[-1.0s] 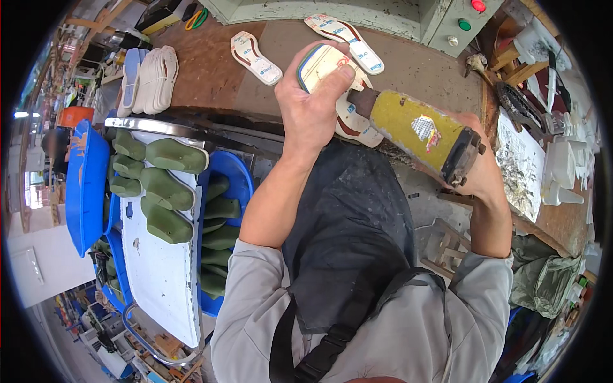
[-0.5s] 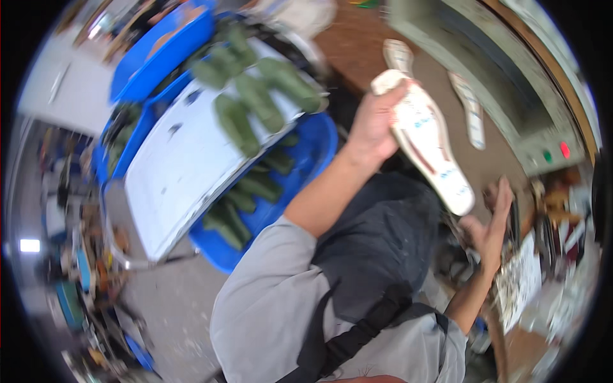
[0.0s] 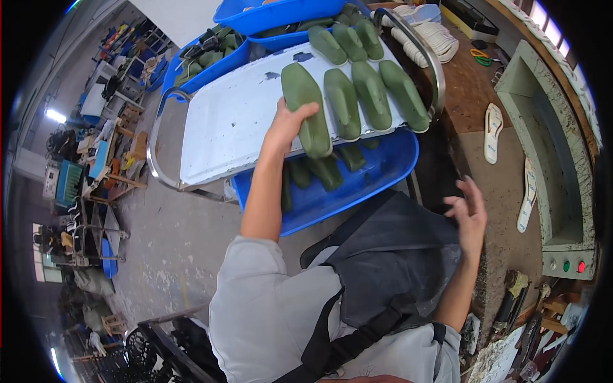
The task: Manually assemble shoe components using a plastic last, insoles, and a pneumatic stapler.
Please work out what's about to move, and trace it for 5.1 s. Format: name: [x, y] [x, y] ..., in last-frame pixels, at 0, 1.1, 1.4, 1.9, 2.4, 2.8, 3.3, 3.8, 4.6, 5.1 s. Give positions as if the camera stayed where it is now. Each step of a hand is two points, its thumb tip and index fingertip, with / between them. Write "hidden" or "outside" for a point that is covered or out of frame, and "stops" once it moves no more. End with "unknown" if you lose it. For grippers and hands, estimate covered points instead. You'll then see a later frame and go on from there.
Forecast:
green shoe last with attached insole: [306, 108] [323, 112] stops
green plastic shoe last: hidden [328, 180] [416, 225] [435, 171] [483, 182] [486, 161] [476, 161] [475, 159] [461, 173] [490, 194]
white printed insole: [492, 132] [492, 132] [492, 132] [498, 130] [514, 187] [519, 188] [519, 187] [517, 191] [501, 185] [523, 205]
left hand: [316, 107]/[306, 97] [344, 191]/[350, 161] [402, 250]/[429, 222] [460, 131]/[464, 124] [512, 140]/[517, 141] [527, 180]/[529, 163] [528, 185]/[526, 164] [523, 184]/[524, 167] [500, 134]/[502, 136] [535, 186]/[537, 176]
right hand: [456, 199]/[466, 177] [435, 228]/[427, 229] [457, 223]/[427, 207] [483, 148]/[494, 146] [497, 237]/[509, 223] [480, 213]/[522, 199] [483, 213]/[523, 197] [485, 212]/[524, 196] [485, 234]/[505, 228] [508, 298]/[525, 295]

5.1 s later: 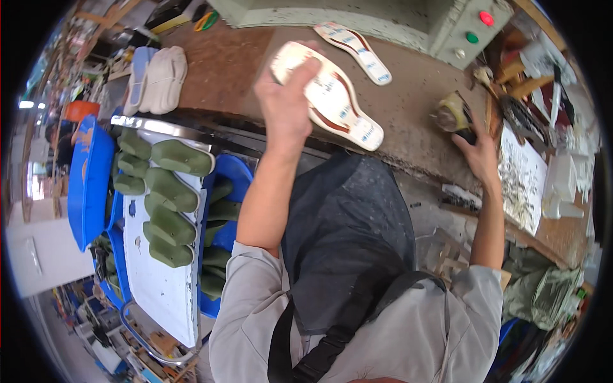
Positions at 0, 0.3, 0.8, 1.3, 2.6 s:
green plastic shoe last: [321, 103] [316, 97] [315, 97] [322, 151] [181, 256]
white printed insole: [328, 96] [337, 106] [329, 106] [248, 191] hidden
yellow pneumatic stapler: [454, 117] [434, 134] [437, 121] [458, 138] [458, 138]
left hand: [313, 60]/[306, 46] [331, 72]/[322, 53] [326, 74]/[313, 54] [185, 140]/[207, 122] [237, 260]/[230, 246]
right hand: [456, 138]/[470, 111] [434, 162]/[441, 117] [438, 150]/[434, 117] [371, 175]/[379, 129] [299, 177]/[296, 164]

